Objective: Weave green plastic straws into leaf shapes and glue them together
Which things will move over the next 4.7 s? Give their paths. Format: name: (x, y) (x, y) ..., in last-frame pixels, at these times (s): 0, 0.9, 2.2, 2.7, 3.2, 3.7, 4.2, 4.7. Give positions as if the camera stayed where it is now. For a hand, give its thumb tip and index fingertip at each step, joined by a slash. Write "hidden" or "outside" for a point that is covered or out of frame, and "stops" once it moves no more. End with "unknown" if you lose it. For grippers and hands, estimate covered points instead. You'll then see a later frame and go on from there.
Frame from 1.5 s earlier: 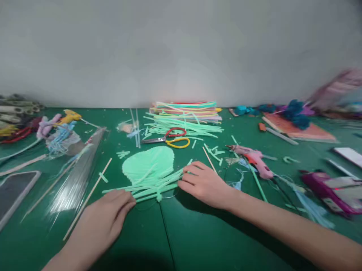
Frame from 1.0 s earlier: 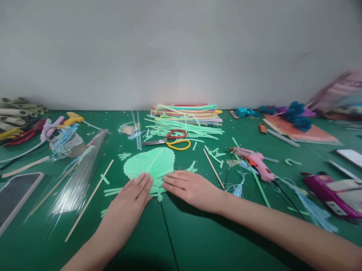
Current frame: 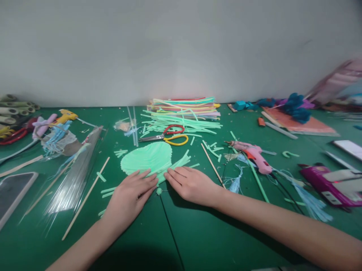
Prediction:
left hand: (154, 188)/(160, 181) (144, 190)/(155, 182) (154, 181)/(156, 181) (136, 190)/(151, 181) (152, 198)/(154, 182) (146, 151)/(140, 144) (148, 161)/(144, 165) (125, 148)/(120, 144)
right hand: (174, 180)/(167, 174) (161, 207)/(156, 180) (158, 179)/(158, 181) (165, 179)/(159, 173) (162, 196)/(162, 174) (189, 168)/(179, 158) (175, 180)/(178, 173) (172, 180)/(161, 173)

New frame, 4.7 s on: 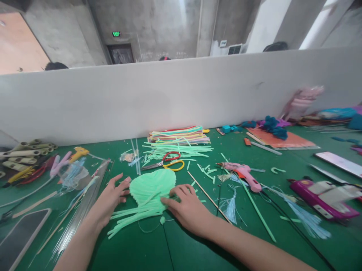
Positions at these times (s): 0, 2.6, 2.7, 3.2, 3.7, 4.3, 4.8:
green woven leaf with loose strands: (152, 192) (139, 176) (145, 170) (139, 176) (137, 180) (130, 178) (133, 177)
right hand: (171, 206)/(162, 199) (188, 171)/(175, 160) (189, 163)/(177, 155) (212, 143)/(209, 130) (174, 183)/(174, 175) (181, 185)/(175, 181) (245, 173)/(236, 165)

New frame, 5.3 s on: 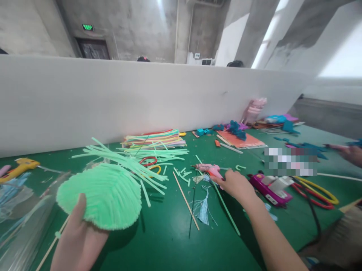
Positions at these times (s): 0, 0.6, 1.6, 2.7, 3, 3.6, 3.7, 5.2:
green woven leaf with loose strands: (103, 194) (105, 198) (123, 201) (123, 201) (123, 201) (123, 201) (123, 201) (139, 217)
pink hot glue gun: (211, 171) (219, 158) (210, 156) (208, 159) (207, 161) (207, 160) (207, 160) (180, 181)
long green straw: (223, 202) (228, 190) (215, 184) (214, 193) (208, 197) (207, 196) (208, 196) (184, 209)
left hand: (86, 192)/(96, 181) (97, 201)/(95, 183) (114, 195)/(77, 183) (56, 257)/outside (65, 250)/outside (68, 215)/(55, 231) (87, 206)/(79, 210) (135, 196)/(134, 183)
right hand: (214, 176)/(226, 179) (217, 164)/(227, 161) (204, 162)/(209, 163) (200, 167)/(207, 169) (199, 167)/(207, 171) (199, 168)/(207, 171) (199, 168)/(208, 171) (175, 190)/(169, 188)

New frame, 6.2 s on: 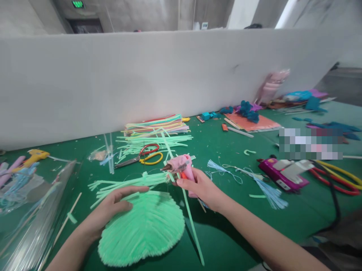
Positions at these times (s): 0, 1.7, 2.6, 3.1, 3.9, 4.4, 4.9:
green woven leaf with loose strands: (143, 224) (141, 236) (142, 239) (137, 238) (135, 236) (136, 238) (141, 233)
pink hot glue gun: (183, 166) (192, 161) (201, 152) (199, 158) (189, 178) (189, 178) (185, 185)
long green straw: (184, 196) (190, 184) (196, 176) (197, 185) (169, 167) (169, 168) (172, 165)
left hand: (134, 204)/(145, 188) (136, 210)/(134, 202) (172, 209)/(176, 209) (163, 185)/(164, 185) (153, 194)/(155, 189) (154, 191)/(152, 173) (153, 185)/(152, 175)
right hand: (175, 180)/(177, 180) (185, 173)/(182, 171) (192, 163)/(196, 165) (191, 169)/(200, 170) (184, 184)/(189, 183) (184, 184)/(188, 182) (181, 183)/(181, 183)

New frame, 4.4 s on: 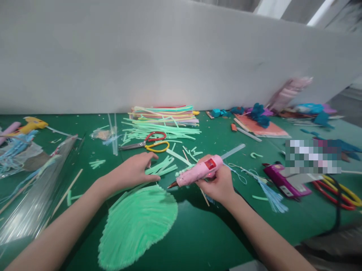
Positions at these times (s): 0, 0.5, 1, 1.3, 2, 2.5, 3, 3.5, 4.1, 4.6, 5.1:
green woven leaf with loose strands: (137, 220) (144, 216) (148, 215) (153, 207) (157, 211) stops
pink hot glue gun: (200, 170) (194, 176) (201, 168) (210, 153) (191, 162) stops
long green straw: (180, 157) (183, 155) (187, 153) (200, 135) (216, 209) stops
left hand: (161, 178)/(159, 160) (162, 172)/(160, 162) (163, 170)/(159, 163) (161, 163)/(156, 158) (164, 168)/(161, 163) (165, 169)/(160, 163) (165, 168)/(159, 163) (165, 167)/(160, 163) (166, 169)/(161, 163) stops
right hand: (194, 175)/(199, 174) (191, 174)/(190, 173) (195, 170)/(197, 165) (199, 162)/(205, 165) (193, 176)/(195, 173) stops

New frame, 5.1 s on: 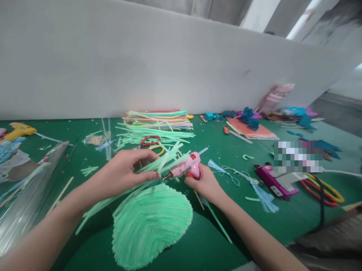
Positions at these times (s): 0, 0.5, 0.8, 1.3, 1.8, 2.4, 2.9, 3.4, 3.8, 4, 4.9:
green woven leaf with loose strands: (150, 221) (150, 221) (150, 221) (150, 217) (148, 217) (150, 216) (151, 215) (159, 224) (161, 225) (160, 228) (162, 222)
pink hot glue gun: (187, 166) (186, 166) (186, 167) (203, 154) (214, 158) stops
long green straw: (212, 212) (212, 210) (213, 210) (224, 194) (207, 168) stops
left hand: (161, 175)/(156, 168) (160, 175)/(157, 169) (160, 174)/(156, 168) (158, 173)/(155, 166) (161, 172)/(158, 166) (159, 171)/(156, 164) (161, 170)/(158, 163) (170, 244)/(164, 202) (169, 238)/(162, 204) (168, 237)/(162, 204) (168, 237)/(164, 201)
right hand: (187, 179)/(190, 176) (187, 179)/(189, 176) (187, 180)/(190, 177) (201, 161)/(206, 163) (172, 174)/(176, 148) (177, 171)/(179, 173) (180, 181)/(180, 183) (165, 193)/(167, 195) (155, 197)/(158, 202) (151, 200)/(153, 203) (170, 192)/(169, 194)

